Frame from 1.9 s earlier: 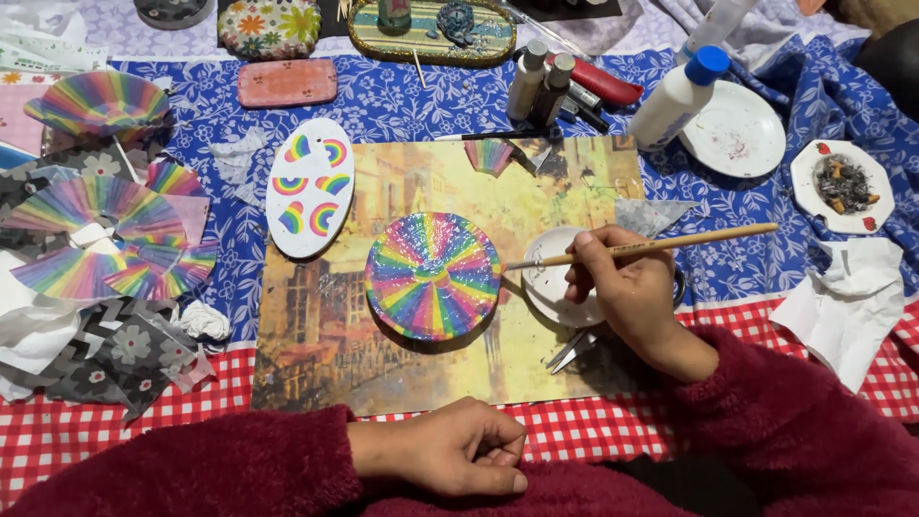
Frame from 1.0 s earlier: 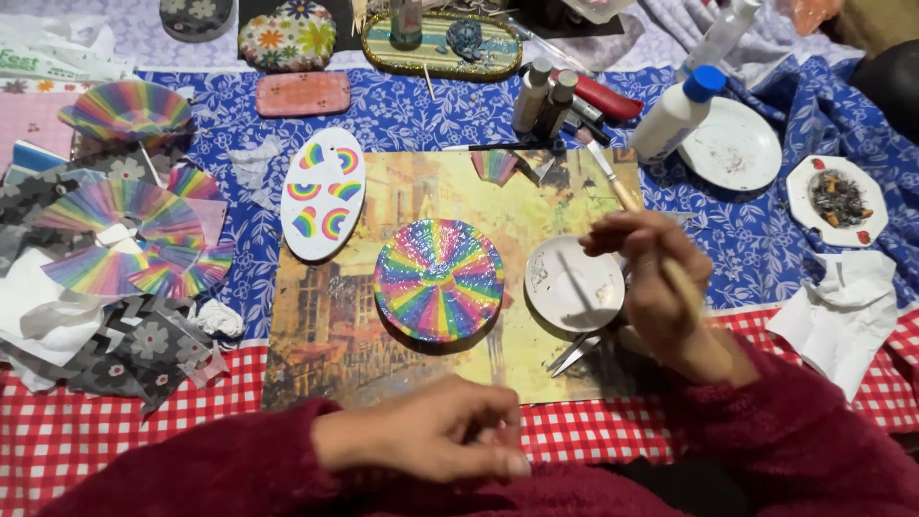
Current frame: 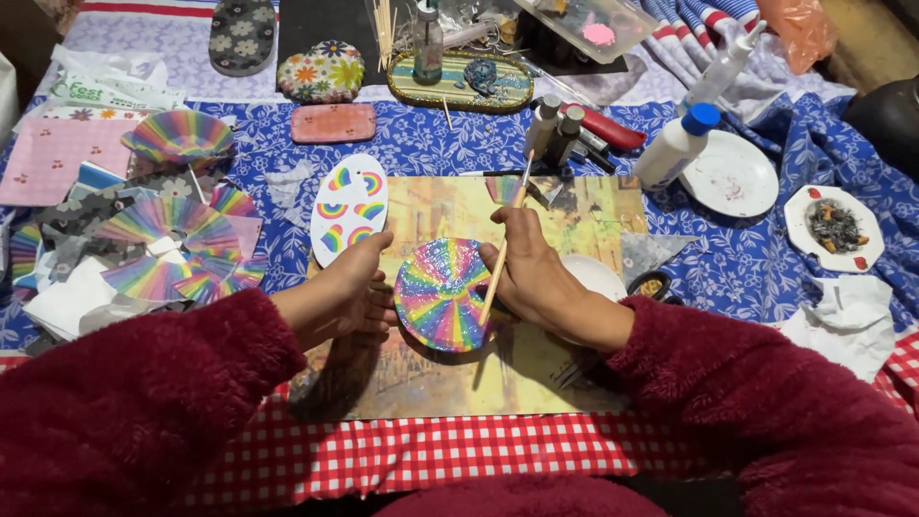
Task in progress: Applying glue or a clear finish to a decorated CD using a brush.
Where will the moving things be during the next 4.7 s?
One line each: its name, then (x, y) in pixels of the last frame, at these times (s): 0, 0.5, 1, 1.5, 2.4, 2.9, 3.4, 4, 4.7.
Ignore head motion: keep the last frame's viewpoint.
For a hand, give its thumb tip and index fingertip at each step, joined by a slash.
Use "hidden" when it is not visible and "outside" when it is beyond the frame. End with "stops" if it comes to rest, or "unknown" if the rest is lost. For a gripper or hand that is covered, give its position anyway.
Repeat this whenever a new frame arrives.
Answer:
rainbow-striped decorated CD: (447, 294) (464, 293) (463, 307) (449, 299) (444, 355) (427, 318) (410, 290) (455, 252) (430, 245)
wooden-handled paintbrush: (507, 237) (522, 240) (531, 231) (641, 200) (664, 307) (703, 261) (689, 259) (814, 269) (767, 335)
left hand: (388, 235)/(382, 280) (384, 244)/(430, 279) (394, 269)/(455, 273) (366, 269)/(418, 255) (379, 348)/(424, 332) (348, 309)/(400, 293) (370, 299)/(419, 287) (365, 239)/(401, 232) (366, 230)/(400, 225)
right hand: (483, 247)/(497, 214) (500, 239)/(512, 216) (507, 226)/(513, 218) (608, 185)/(584, 163) (646, 292)/(607, 292) (648, 266)/(643, 276) (646, 258)/(636, 270) (792, 257)/(776, 285) (706, 323)/(702, 287)

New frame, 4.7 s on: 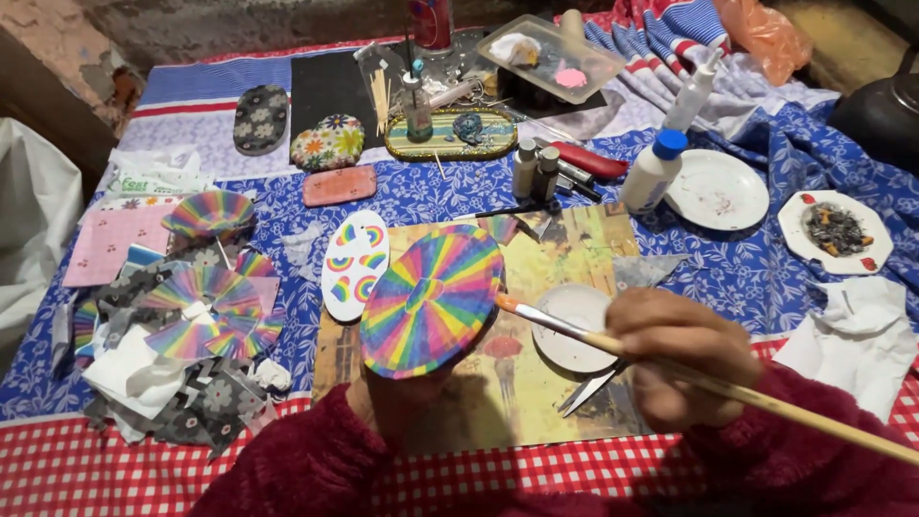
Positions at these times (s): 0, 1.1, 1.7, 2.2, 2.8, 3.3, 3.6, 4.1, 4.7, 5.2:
rainbow-striped decorated CD: (431, 300) (418, 300) (418, 307) (415, 313) (408, 322) (410, 322) (411, 319) stops
wooden-handled paintbrush: (696, 378) (700, 364) (682, 366) (699, 355) (692, 353) (692, 342) (694, 348) (693, 379) (694, 374) (695, 363)
left hand: (371, 293)/(402, 285) (388, 313)/(413, 310) (415, 292)/(439, 290) (438, 278)/(461, 278) (445, 305)/(475, 303) (438, 303)/(468, 303) (434, 311)/(460, 310) (418, 329)/(442, 327) (425, 332)/(447, 330) (426, 334)/(447, 331)
right hand: (638, 369)/(636, 334) (637, 343)/(623, 331) (618, 345)/(605, 331) (630, 343)/(611, 333) (626, 334)/(614, 319) (620, 328)/(604, 320) (627, 339)/(611, 335) (626, 365)/(614, 346) (616, 351)/(602, 339) (622, 348)/(608, 337)

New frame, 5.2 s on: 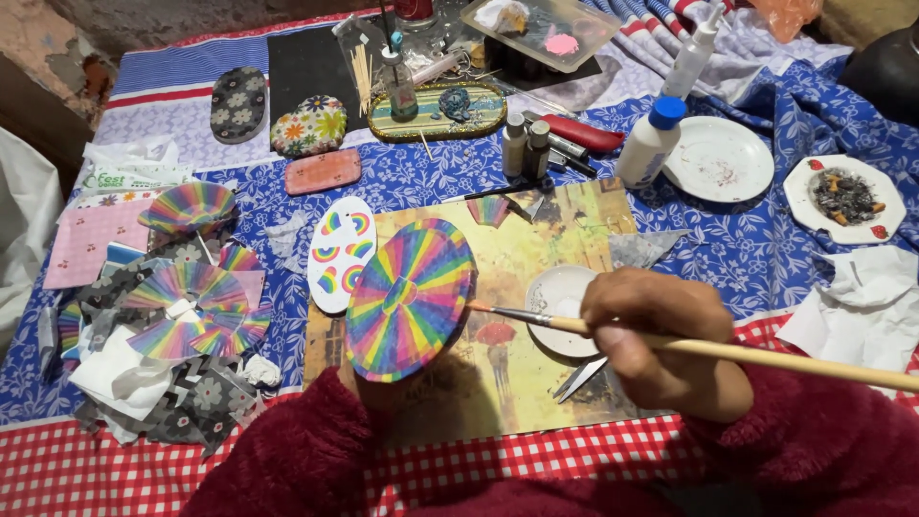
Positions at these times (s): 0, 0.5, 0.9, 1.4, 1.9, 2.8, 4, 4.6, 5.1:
rainbow-striped decorated CD: (409, 299) (408, 293) (408, 292) (409, 290) (407, 303) (403, 325) (406, 350) (407, 361) (409, 369)
wooden-handled paintbrush: (689, 348) (682, 379) (682, 382) (677, 402) (679, 379) (686, 365) (675, 312) (661, 272) (643, 262)
left hand: (422, 317)/(444, 314) (418, 318)/(439, 314) (417, 319)/(437, 314) (415, 318)/(433, 313) (414, 319)/(431, 313) (415, 320)/(431, 313) (449, 333)/(466, 323) (449, 329)/(479, 307) (438, 315)/(482, 317)
right hand: (613, 333)/(598, 322) (585, 350)/(576, 336) (600, 359)/(588, 342) (588, 396)/(570, 355) (589, 356)/(576, 341) (600, 349)/(586, 335) (621, 325)/(602, 329) (621, 265)/(601, 274) (606, 250)/(588, 267)

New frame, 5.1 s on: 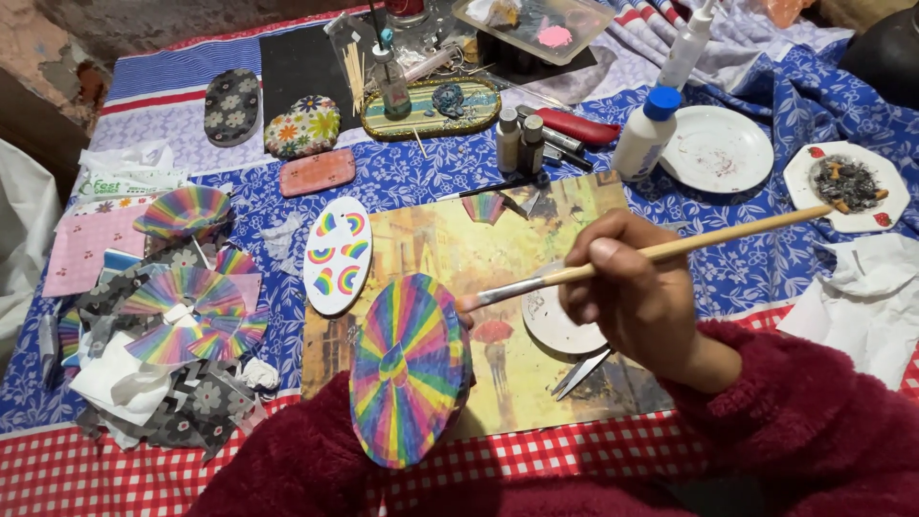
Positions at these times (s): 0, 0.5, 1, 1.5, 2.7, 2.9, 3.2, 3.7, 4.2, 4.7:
rainbow-striped decorated CD: (408, 369) (411, 376) (412, 379) (405, 373) (407, 375) (411, 380) (409, 381) (412, 378) (413, 361) (410, 344)
wooden-handled paintbrush: (642, 256) (628, 242) (624, 240) (639, 296) (556, 338) (549, 336) (553, 321) (553, 321) (563, 335) (565, 341)
left hand: (436, 313)/(481, 314) (443, 313)/(474, 305) (438, 307)/(468, 298) (411, 325)/(433, 319) (403, 313)/(426, 304) (402, 311)/(426, 302) (401, 313)/(426, 304) (399, 316)/(424, 306) (416, 298)/(452, 284) (412, 303)/(448, 288)
right hand: (603, 244)/(585, 262) (589, 231)/(576, 251) (585, 230)/(576, 253) (621, 297)/(588, 289) (518, 352)/(506, 322) (515, 350)/(495, 315) (518, 323)/(508, 304) (518, 323)/(509, 297) (532, 369)/(526, 336) (535, 383)/(530, 346)

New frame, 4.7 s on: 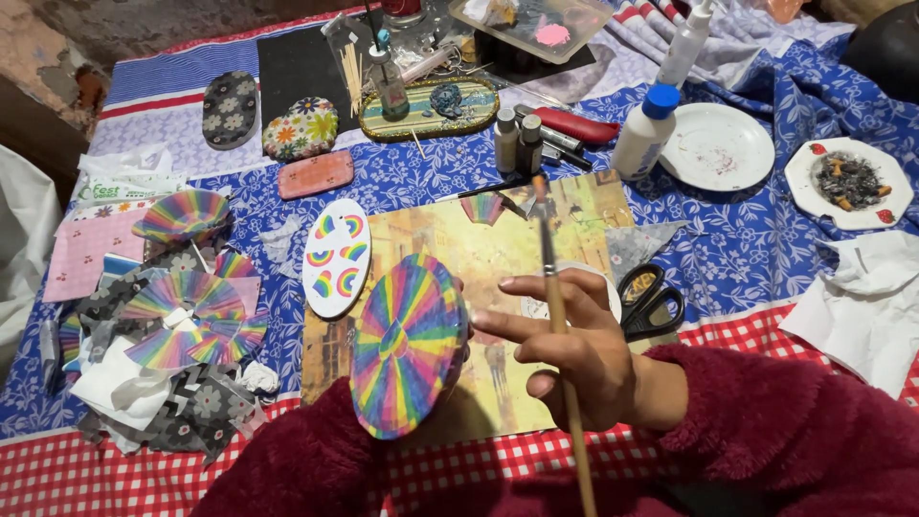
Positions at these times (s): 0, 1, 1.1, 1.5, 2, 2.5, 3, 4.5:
rainbow-striped decorated CD: (408, 346) (404, 339) (406, 339) (404, 329) (403, 327) (404, 319) (408, 310) (407, 305)
wooden-handled paintbrush: (561, 342) (554, 341) (550, 338) (552, 349) (540, 347) (537, 349) (534, 345) (517, 350)
left hand: (410, 305)/(446, 289) (401, 296)/(440, 280) (396, 292)/(434, 276) (382, 317)/(408, 302) (388, 333)/(409, 313) (393, 342)/(410, 318) (399, 351)/(409, 324) (436, 345)/(439, 308)
right hand: (531, 385)/(526, 347) (524, 378)/(516, 339) (514, 387)/(508, 340) (523, 397)/(512, 350) (514, 406)/(506, 361) (509, 414)/(510, 366) (506, 402)/(507, 352) (483, 407)/(495, 360)

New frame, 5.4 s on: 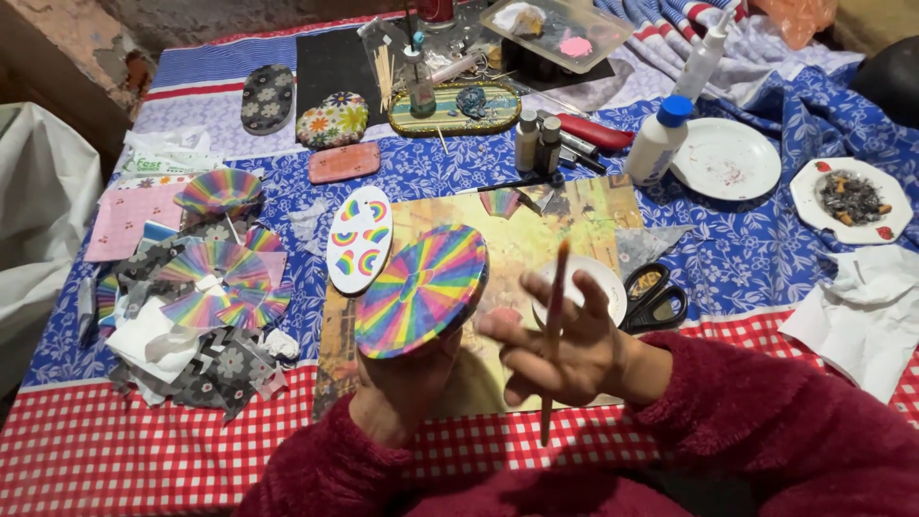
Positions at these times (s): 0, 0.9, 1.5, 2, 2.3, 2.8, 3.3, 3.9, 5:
rainbow-striped decorated CD: (421, 290) (438, 292) (438, 292) (439, 291) (440, 293) (440, 291) (439, 291) (437, 293) (428, 282)
wooden-handled paintbrush: (554, 337) (526, 352) (516, 352) (494, 363) (505, 364) (499, 367) (544, 352) (558, 325) (515, 354)
left hand: (462, 324)/(451, 291) (388, 300)/(439, 274) (390, 298)/(439, 270) (394, 293)/(452, 272) (399, 288)/(460, 267) (399, 292)/(450, 272) (393, 300)/(436, 273) (394, 299)/(433, 273) (376, 283)/(417, 251)
right hand: (503, 389)/(524, 346) (490, 398)/(501, 356) (488, 388)/(500, 361) (477, 389)/(489, 368) (486, 377)/(499, 374) (483, 390)/(503, 381) (497, 397)/(516, 356) (506, 373)/(524, 331) (484, 383)/(519, 364)

